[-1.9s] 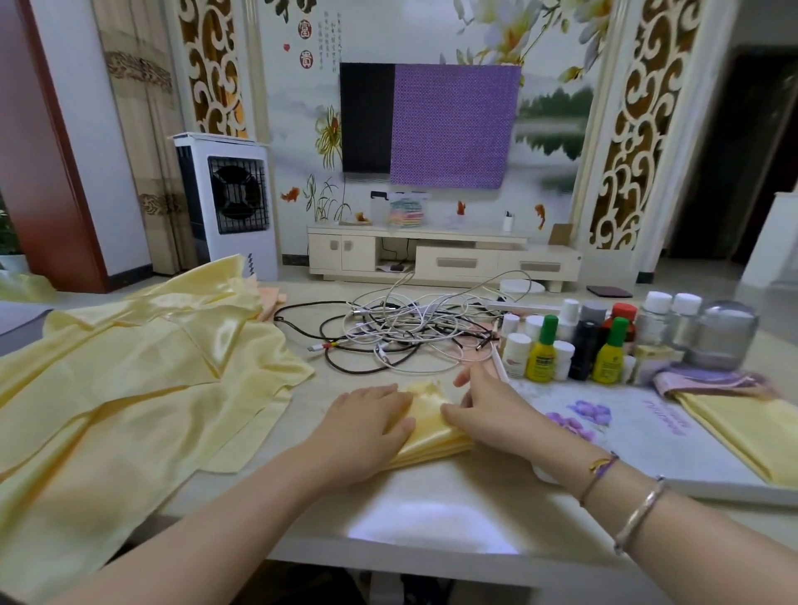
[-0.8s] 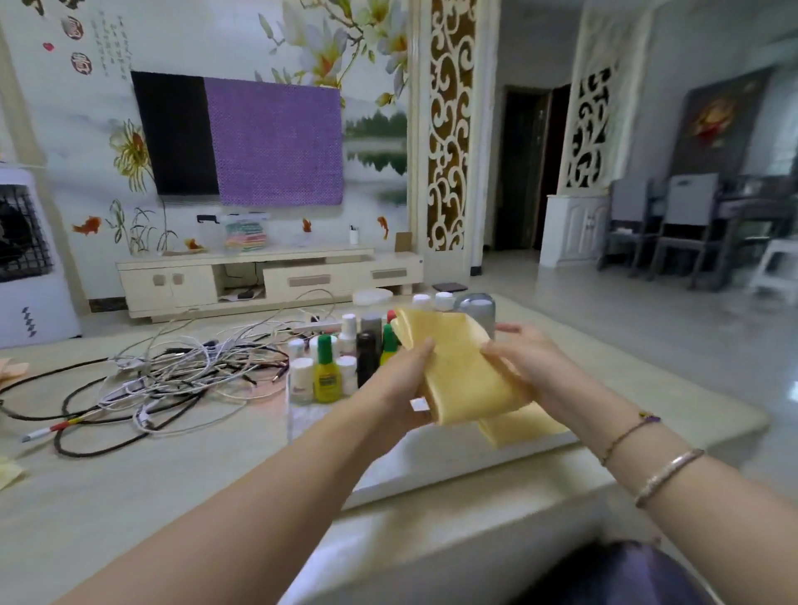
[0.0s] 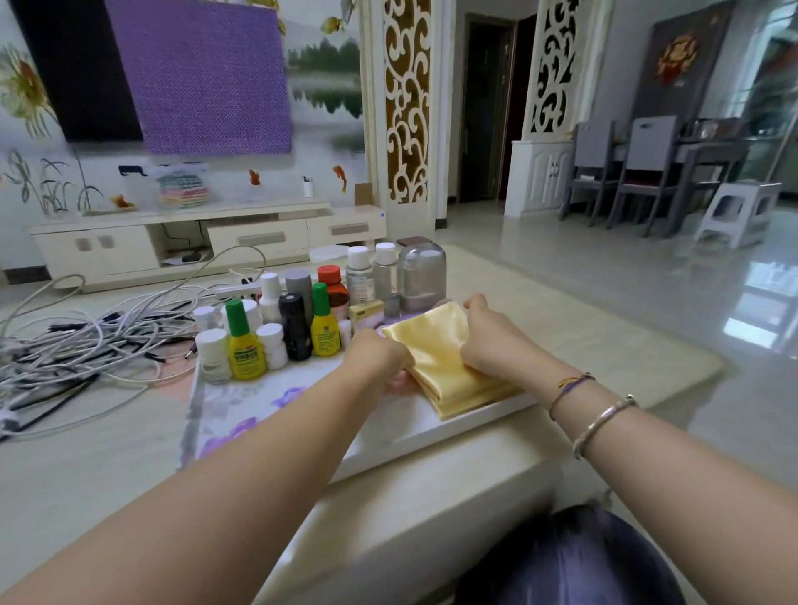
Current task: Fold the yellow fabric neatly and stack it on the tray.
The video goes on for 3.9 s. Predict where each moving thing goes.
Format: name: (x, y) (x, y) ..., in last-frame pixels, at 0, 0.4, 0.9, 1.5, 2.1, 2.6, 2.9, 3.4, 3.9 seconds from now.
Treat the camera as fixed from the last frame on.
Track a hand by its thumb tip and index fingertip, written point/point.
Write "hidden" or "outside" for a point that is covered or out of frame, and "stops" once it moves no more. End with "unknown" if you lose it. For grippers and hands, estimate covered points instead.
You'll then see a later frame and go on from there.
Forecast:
yellow satin cloth: (445, 358) (443, 357) (340, 367) stops
left hand: (407, 366)/(400, 339) (394, 353)/(394, 330) outside outside outside outside outside outside outside
right hand: (475, 339)/(469, 311) (480, 333)/(467, 296) (72, 390)/(39, 373) outside (10, 374)/outside outside (3, 428)/outside (57, 271)/(45, 268) outside

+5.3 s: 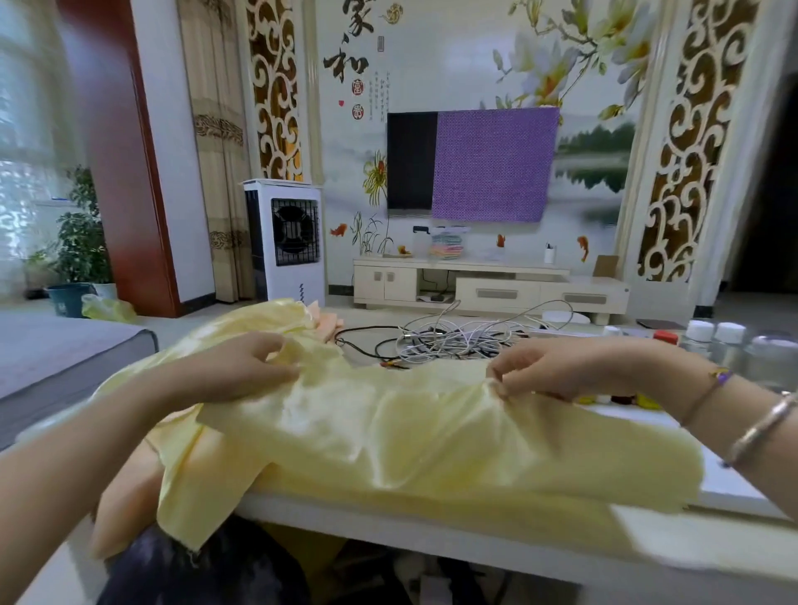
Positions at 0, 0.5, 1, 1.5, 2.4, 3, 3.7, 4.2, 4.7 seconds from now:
yellow satin cloth: (418, 430) (383, 434) (377, 430) (396, 424) (401, 413) (395, 410) (392, 412) (401, 400) (412, 414)
left hand: (304, 366)/(309, 366) (283, 360)/(284, 365) (281, 357)/(288, 324) (368, 452)/(375, 425) (299, 419)/(313, 437) (293, 378)/(297, 377) (445, 413)/(434, 395) (481, 425)/(461, 388) (407, 353)/(419, 381)
right hand: (489, 394)/(503, 403) (458, 370)/(453, 376) (443, 371)/(439, 356) (471, 465)/(448, 437) (514, 417)/(516, 428) (485, 380)/(484, 383) (482, 402)/(495, 391) (483, 347)/(491, 351) (428, 361)/(436, 377)

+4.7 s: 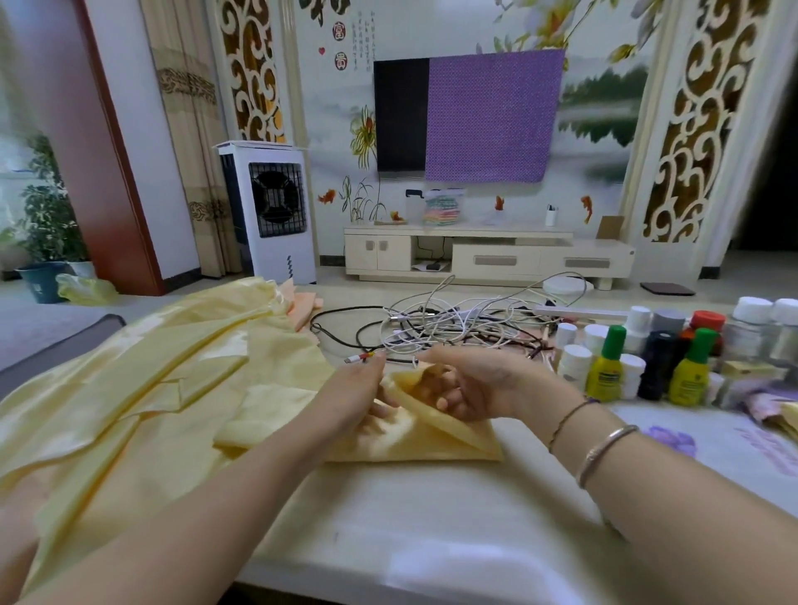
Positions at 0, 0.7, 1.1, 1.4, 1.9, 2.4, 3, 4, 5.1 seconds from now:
yellow satin cloth: (393, 427) (370, 427) (340, 431) (336, 429) (350, 431) (444, 424) (451, 422) (685, 389) outside
left hand: (386, 350)/(402, 384) (350, 397)/(346, 375) (270, 409)/(245, 394) (268, 406)/(250, 382) (311, 347)/(291, 315) (414, 344)/(414, 336) (443, 450)/(436, 392) (587, 369)/(618, 331) outside
right hand: (413, 358)/(423, 379) (383, 428)/(385, 390) (380, 440)/(382, 391) (377, 444)/(382, 392) (376, 446)/(381, 392) (451, 339)/(462, 362) (477, 402)/(484, 376) (611, 294)/(606, 301) outside

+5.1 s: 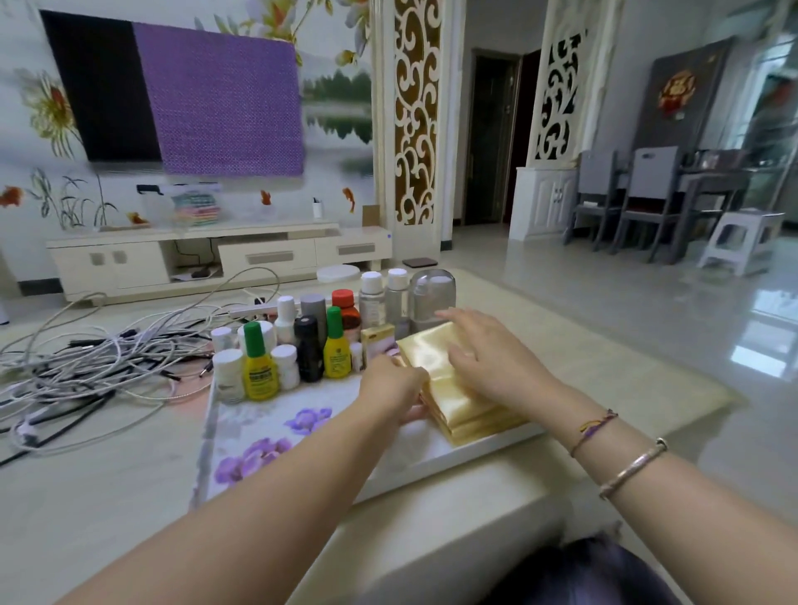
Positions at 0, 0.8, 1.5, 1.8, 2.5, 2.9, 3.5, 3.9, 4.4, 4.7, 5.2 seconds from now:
yellow satin cloth: (455, 377) (462, 349) stops
left hand: (422, 380)/(420, 365) (138, 420)/(166, 390) outside outside outside outside outside outside outside outside outside
right hand: (453, 339)/(439, 308) (217, 381)/(207, 358) outside outside outside outside outside outside outside outside (90, 405)/(75, 409)

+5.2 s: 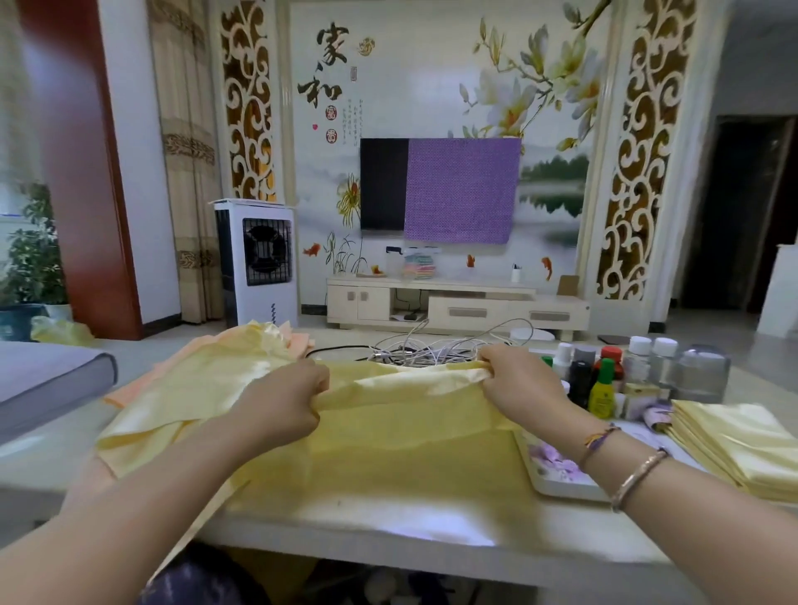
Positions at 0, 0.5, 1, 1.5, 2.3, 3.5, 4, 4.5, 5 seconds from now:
yellow satin cloth: (399, 405) (406, 476) (392, 474) (394, 468) (407, 458) (394, 455) (395, 453) (399, 438) (388, 434)
left hand: (305, 407)/(315, 398) (278, 441)/(271, 447) (296, 402)/(302, 405) (309, 380)/(307, 383) (368, 409)/(370, 410) (287, 433)/(293, 460) (317, 455)/(324, 438) (326, 413)/(317, 415) (330, 414)/(351, 391)
right hand: (498, 376)/(489, 376) (498, 441)/(500, 447) (485, 406)/(481, 408) (492, 391)/(479, 393) (456, 412)/(448, 405) (507, 439)/(507, 445) (496, 431)/(498, 441) (481, 407)/(485, 408) (478, 393)/(467, 384)

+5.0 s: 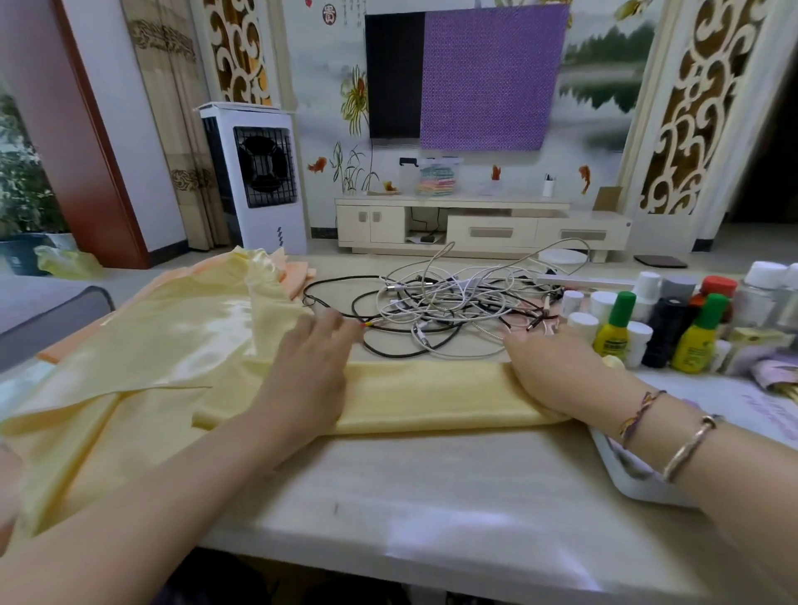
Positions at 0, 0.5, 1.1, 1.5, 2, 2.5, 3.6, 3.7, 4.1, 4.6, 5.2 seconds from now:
yellow satin cloth: (405, 397) (393, 397) (383, 392) (395, 405) (368, 400) (346, 402) (418, 392) (421, 393) (421, 392) (435, 382) (444, 396)
left hand: (328, 375)/(355, 344) (487, 407)/(469, 370) (506, 425)/(471, 372) (388, 330)/(399, 359) (374, 369)/(369, 352) (282, 356)/(282, 328) (431, 303)/(413, 304) (417, 280)/(409, 277) (392, 347)/(382, 319) (439, 328)/(445, 279) (425, 381)/(424, 350)
right hand: (524, 344)/(508, 330) (515, 364)/(519, 348) (478, 316)/(488, 321) (421, 333)/(431, 347) (393, 384)/(379, 364) (374, 414)/(375, 363) (462, 309)/(446, 340) (451, 316)/(449, 341) (450, 312)/(440, 363) (478, 308)/(471, 365) (470, 384)/(490, 391)

